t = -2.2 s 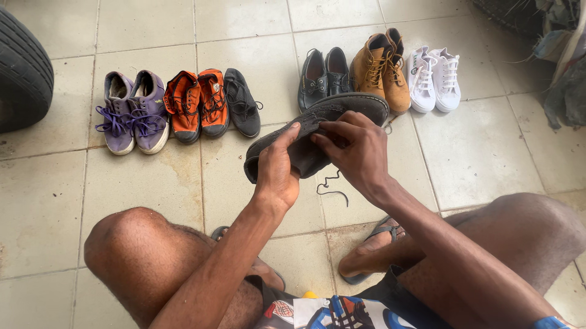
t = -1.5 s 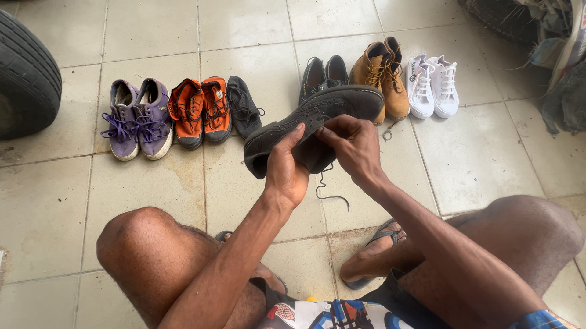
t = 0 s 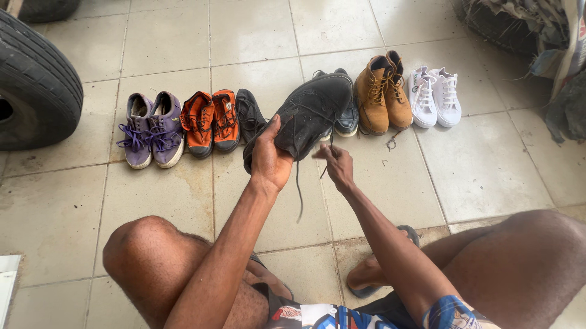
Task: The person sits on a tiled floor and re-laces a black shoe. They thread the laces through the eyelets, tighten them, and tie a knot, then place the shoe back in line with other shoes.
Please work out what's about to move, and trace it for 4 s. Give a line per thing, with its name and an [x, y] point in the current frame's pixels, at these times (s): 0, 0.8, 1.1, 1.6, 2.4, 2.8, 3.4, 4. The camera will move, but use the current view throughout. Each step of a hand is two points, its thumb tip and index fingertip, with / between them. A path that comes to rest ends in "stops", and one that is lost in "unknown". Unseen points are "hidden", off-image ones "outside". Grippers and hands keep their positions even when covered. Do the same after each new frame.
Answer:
black lace-up shoe: [302, 117] [273, 112] [307, 119] [323, 124] [325, 119] [317, 111] [306, 111] [302, 118]
left hand: [274, 118]/[288, 116] [244, 121]/[261, 110] [296, 124]/[285, 116] [309, 134]/[302, 121] [314, 134]/[304, 118] [321, 139]/[298, 114] [327, 141]/[289, 114] [320, 142]/[288, 111]
right hand: [321, 144]/[316, 154] [408, 112]/[407, 144] [375, 128]/[377, 120] [337, 129]/[343, 124] [333, 133]/[338, 129] [333, 133]/[332, 127] [332, 141]/[345, 139] [328, 139]/[328, 136]

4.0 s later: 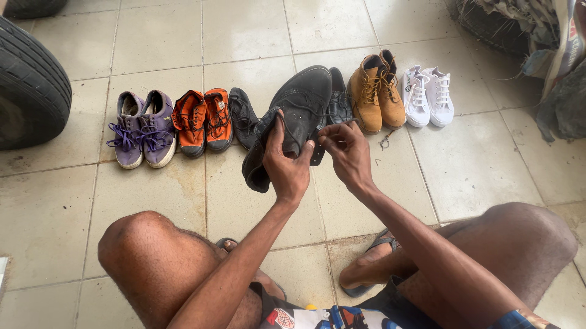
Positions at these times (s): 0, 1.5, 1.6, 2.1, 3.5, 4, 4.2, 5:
black lace-up shoe: [293, 117] [299, 132] [300, 141] [297, 199] [299, 196] [301, 198] [303, 196] [310, 181]
left hand: [312, 142]/[278, 110] [302, 154]/[288, 130] [300, 164]/[285, 138] [302, 195]/[306, 190] [317, 208]/[306, 197] [309, 200]/[308, 200] [311, 200]/[310, 201] [336, 157]/[333, 152]
right hand: [319, 138]/[320, 135] [342, 113]/[348, 110] [343, 127]/[340, 138] [309, 201]/[312, 200] [333, 153]/[334, 155] [335, 145]/[334, 151] [339, 142]/[338, 145] [374, 132]/[374, 130]

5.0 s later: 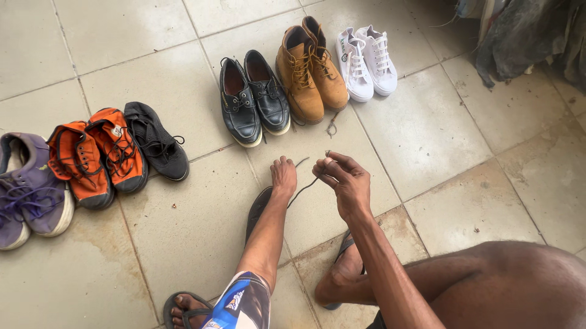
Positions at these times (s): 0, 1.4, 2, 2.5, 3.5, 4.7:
black lace-up shoe: [260, 215] [260, 215] [260, 215] [269, 208] [269, 236] [277, 257]
left hand: [292, 168]/[288, 163] [274, 230]/[271, 222] [256, 229]/[255, 225] [254, 246]/[256, 240] [277, 244]/[277, 244] [273, 252]/[274, 261]
right hand: [329, 160]/[328, 154] [281, 223]/[277, 212] [283, 223]/[282, 215] [286, 232]/[283, 230] [304, 194]/[302, 191] [310, 213]/[310, 207]

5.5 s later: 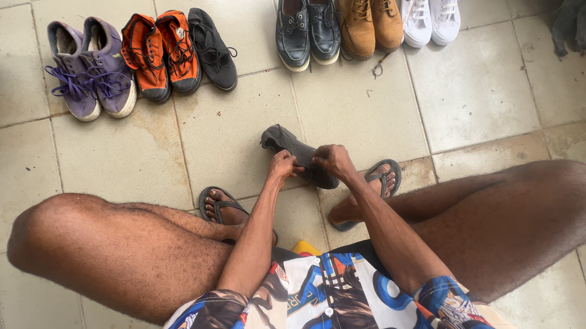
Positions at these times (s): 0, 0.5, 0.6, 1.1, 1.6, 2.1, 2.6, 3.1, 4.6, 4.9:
black lace-up shoe: [300, 157] [301, 156] [301, 156] [301, 155] [306, 155] [315, 142] [313, 139] [319, 146] [323, 137] [321, 134]
left hand: [293, 158]/[295, 161] [294, 158]/[296, 160] [295, 158]/[296, 160] [302, 153]/[304, 154] [303, 156]/[303, 149] [273, 126]/[261, 116] [270, 101]/[266, 97] [334, 88]/[334, 81] [334, 131]/[335, 116] [331, 129]/[330, 127]
right hand: [315, 159]/[315, 157] [312, 160]/[311, 160] [311, 161]/[311, 161] [315, 157]/[309, 150] [315, 149]/[316, 147] [329, 137]/[330, 137] [329, 138]/[327, 138] [333, 119]/[331, 119] [338, 100]/[343, 102] [348, 98]/[355, 97]

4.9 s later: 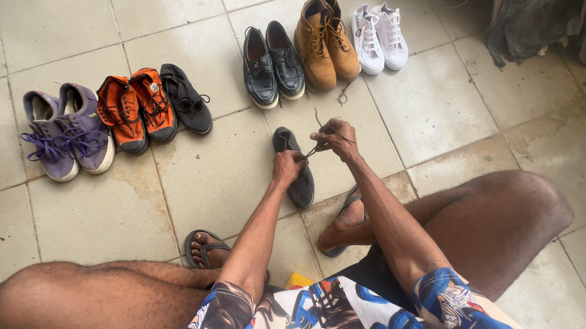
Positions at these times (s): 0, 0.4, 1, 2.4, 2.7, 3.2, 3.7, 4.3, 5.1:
black lace-up shoe: [295, 169] [294, 164] [302, 148] [282, 195] [275, 204] [274, 204] [271, 207] stops
left hand: [305, 163]/[304, 160] [295, 154]/[293, 151] [297, 94]/[298, 96] [276, 192]/[273, 189] [272, 200]/[271, 197] [276, 203]/[276, 199] [275, 203]/[277, 199] [275, 206]/[274, 203] [237, 197]/[240, 192]
right hand: [314, 135]/[321, 133] [326, 124]/[330, 125] [323, 125]/[325, 128] [295, 162]/[295, 163] [285, 189]/[287, 187] [282, 199]/[284, 197] [283, 201]/[284, 200] [280, 204]/[283, 201] [295, 196]/[296, 200]

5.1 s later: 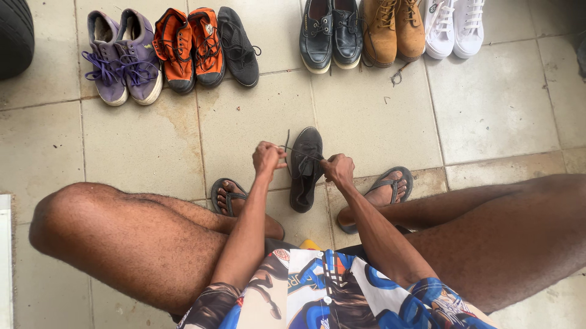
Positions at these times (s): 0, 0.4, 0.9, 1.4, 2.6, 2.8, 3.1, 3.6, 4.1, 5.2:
black lace-up shoe: [305, 169] [312, 160] [311, 164] [314, 164] [319, 161] [319, 161] [319, 161] [314, 156] [314, 152] [314, 157]
left hand: [271, 150]/[275, 146] [273, 146]/[279, 147] [283, 140]/[287, 138] [294, 171]/[296, 159] [328, 127]/[327, 114] [325, 111]/[319, 113] [315, 122]/[315, 128] [308, 152]/[303, 150] [309, 150]/[307, 150] [302, 110]/[307, 111]
right hand: [326, 162]/[327, 167] [328, 155]/[327, 162] [319, 155]/[322, 146] [336, 128]/[327, 136] [337, 123]/[334, 127] [340, 120]/[336, 124] [335, 139]/[328, 147] [323, 157]/[334, 155] [330, 154]/[327, 150] [325, 149]/[323, 152]

